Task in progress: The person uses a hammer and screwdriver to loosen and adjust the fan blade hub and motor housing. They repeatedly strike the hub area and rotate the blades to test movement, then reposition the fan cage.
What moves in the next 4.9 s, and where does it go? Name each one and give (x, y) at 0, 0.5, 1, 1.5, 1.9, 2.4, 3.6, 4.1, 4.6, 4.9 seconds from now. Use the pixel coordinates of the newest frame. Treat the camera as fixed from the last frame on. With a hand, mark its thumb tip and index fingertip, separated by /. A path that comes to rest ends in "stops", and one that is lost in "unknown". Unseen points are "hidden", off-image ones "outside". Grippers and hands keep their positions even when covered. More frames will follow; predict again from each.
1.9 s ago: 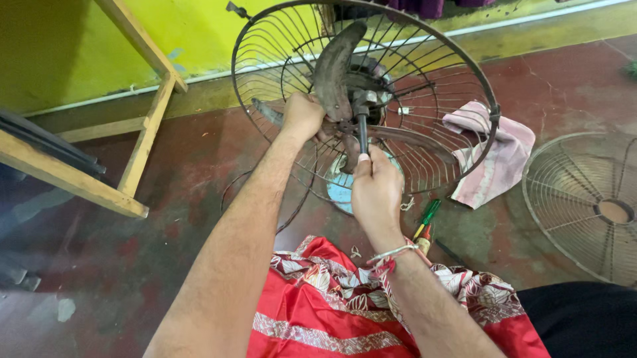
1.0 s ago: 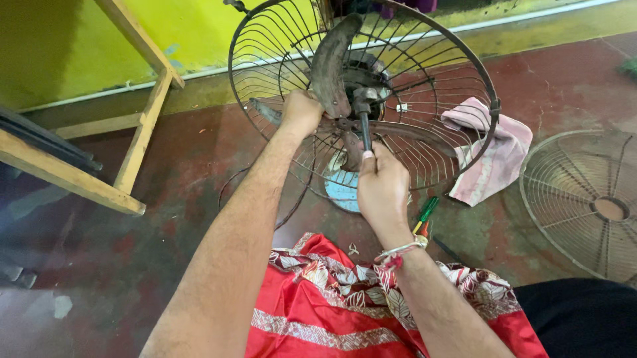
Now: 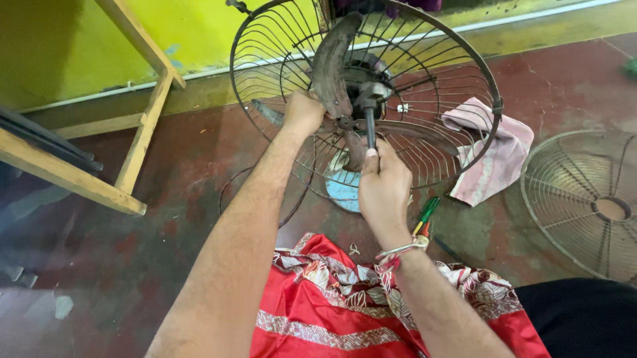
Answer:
metal hammer with dark handle: (370, 120) (372, 122) (365, 124) (364, 121) (363, 120) (363, 121) (371, 116) (380, 123) (391, 122) (389, 122)
table fan with wire cage and blue base: (364, 85) (364, 85) (364, 85) (364, 85) (364, 85) (364, 85) (364, 85) (365, 89) (382, 86) (382, 88)
left hand: (320, 102)/(324, 109) (322, 101)/(324, 105) (321, 101)/(323, 109) (322, 101)/(321, 107) (319, 103)/(320, 109) (318, 103)/(318, 107) (319, 101)/(321, 107) (321, 101)/(318, 102) (358, 141)/(329, 104) (364, 136)/(330, 112)
right hand: (372, 152)/(369, 141) (376, 154)/(370, 142) (371, 155)/(368, 145) (369, 152)/(366, 145) (374, 153)/(367, 144) (370, 150)/(363, 145) (378, 141)/(373, 135) (392, 146)/(389, 140) (401, 149)/(391, 142) (397, 149)/(387, 139)

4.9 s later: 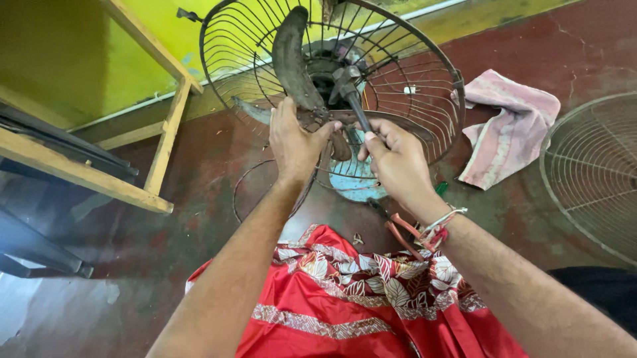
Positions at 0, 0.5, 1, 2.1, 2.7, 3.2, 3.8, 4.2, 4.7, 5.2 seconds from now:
metal hammer with dark handle: (358, 109) (365, 110) (363, 113) (367, 160) (365, 161) (367, 100) (378, 106) (382, 99) (382, 101) (361, 100)
dusty metal fan blades: (321, 113) (324, 115) (324, 115) (317, 109) (321, 112) (336, 113) (334, 109) (332, 111) (333, 109) (337, 108)
table fan with wire cage and blue base: (331, 77) (336, 76) (336, 76) (314, 72) (314, 76) (323, 81) (333, 75) (333, 75) (333, 75) (328, 73)
left hand: (339, 126)/(301, 104) (333, 128)/(304, 96) (334, 127)/(305, 99) (312, 123)/(298, 108) (309, 118)/(304, 119) (323, 127)/(320, 129) (307, 154)/(297, 129) (305, 151)/(296, 129) (315, 132)/(305, 117) (317, 113)/(321, 125)
right hand: (368, 137)/(359, 128) (373, 135)/(370, 133) (374, 140)/(371, 133) (369, 168)/(375, 164) (367, 165)/(371, 161) (375, 122)/(382, 123) (386, 132)/(390, 127) (385, 126)/(389, 124) (387, 125)/(391, 120) (377, 136)/(378, 119)

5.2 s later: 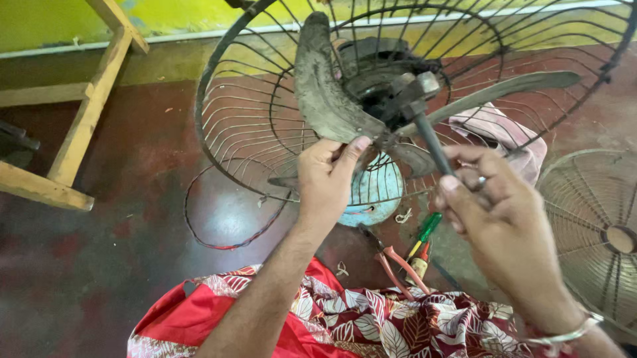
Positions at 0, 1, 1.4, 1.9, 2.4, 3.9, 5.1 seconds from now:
metal hammer with dark handle: (430, 139) (417, 142) (420, 134) (418, 134) (413, 142) (415, 140) (422, 129)
table fan with wire cage and blue base: (383, 94) (377, 91) (368, 96) stops
left hand: (362, 142)/(359, 154) (365, 146)/(359, 139) (366, 144)/(360, 141) (364, 146)/(360, 136) (363, 147)/(362, 136) (365, 143)/(364, 130) (373, 145)/(368, 136)
right hand: (448, 189)/(446, 166) (435, 183)/(436, 153) (435, 170)/(441, 142) (439, 174)/(439, 144) (432, 181)/(430, 153) (435, 179)/(433, 152) (445, 173)/(444, 148)

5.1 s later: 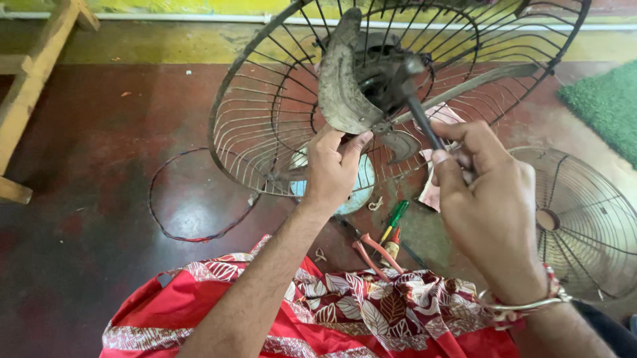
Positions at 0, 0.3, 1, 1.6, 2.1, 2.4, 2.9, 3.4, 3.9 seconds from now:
metal hammer with dark handle: (421, 117) (423, 118) (421, 119) (414, 132) (410, 131) (413, 131) (413, 132) (416, 132) (422, 124)
right hand: (441, 157)/(439, 135) (442, 153)/(439, 133) (437, 156)/(439, 131) (432, 167)/(431, 147) (430, 170)/(428, 148) (433, 169)/(431, 146) (432, 171)/(431, 147) (439, 166)/(434, 140) (447, 160)/(443, 136)

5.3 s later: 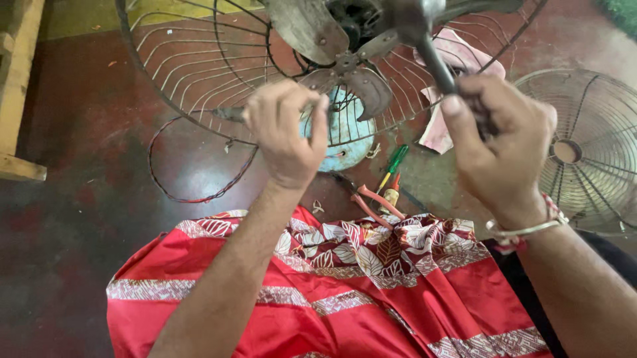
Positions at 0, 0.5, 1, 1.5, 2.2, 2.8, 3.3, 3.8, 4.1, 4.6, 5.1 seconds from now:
metal hammer with dark handle: (436, 65) (455, 166) (445, 156) (446, 154) (441, 154) (441, 154) (443, 154) (444, 154) (440, 155) stops
green-handled screwdriver: (392, 167) (392, 167) (405, 160) (424, 163) outside outside outside outside (365, 4) (357, 33) (326, 8)
dusty metal fan blades: (346, 63) (346, 63) (346, 63) (346, 63) (346, 63) (346, 63) (365, 70) stops
table fan with wire cage and blue base: (350, 20) (350, 20) (350, 20) (350, 20) (350, 20) (350, 20) (350, 20) (350, 20) (350, 20) (350, 20) (353, 5)
left hand: (321, 104)/(310, 100) (398, 182)/(397, 182) (404, 171)/(396, 167) (426, 172)/(422, 156) outside outside (438, 8)/outside outside (384, 11)/outside (382, 37)/(369, 4) outside
right hand: (449, 98)/(450, 99) (469, 179)/(484, 181) (447, 164)/(460, 170) (451, 161)/(461, 168) (447, 161)/(456, 165) (448, 162)/(455, 165) (450, 163)/(456, 167) (448, 164)/(456, 170) (446, 164)/(453, 169) stops

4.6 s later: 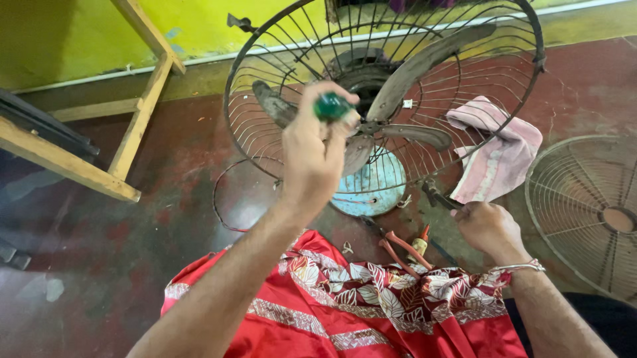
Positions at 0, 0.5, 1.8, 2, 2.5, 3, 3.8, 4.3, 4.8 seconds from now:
metal hammer with dark handle: (446, 202) (451, 202) (438, 210) (431, 212) (430, 213) (434, 198) (443, 186) (435, 192) (439, 191)
green-handled screwdriver: (338, 109) (325, 93) (297, 138) (303, 141) (317, 139) (321, 148) (313, 144) (317, 146) (316, 151)
table fan with wire cage and blue base: (368, 85) (363, 83) (354, 84) (354, 84) (354, 82) (355, 84) (357, 83) (361, 86) (357, 89)
left hand: (352, 112)/(344, 95) (316, 79)/(309, 74) (273, 141)/(275, 137) (287, 141)/(283, 136) (305, 158)/(304, 137) (316, 167)/(312, 147) (300, 160)/(300, 140) (304, 166)/(307, 141) (304, 162)/(304, 151)
right hand: (454, 214)/(462, 218) (453, 213)/(464, 217) (448, 219)/(463, 226) (445, 224)/(465, 234) (439, 222)/(462, 230) (447, 216)/(461, 223) (454, 205)/(460, 208) (444, 209)/(452, 214) (448, 207)/(454, 209)

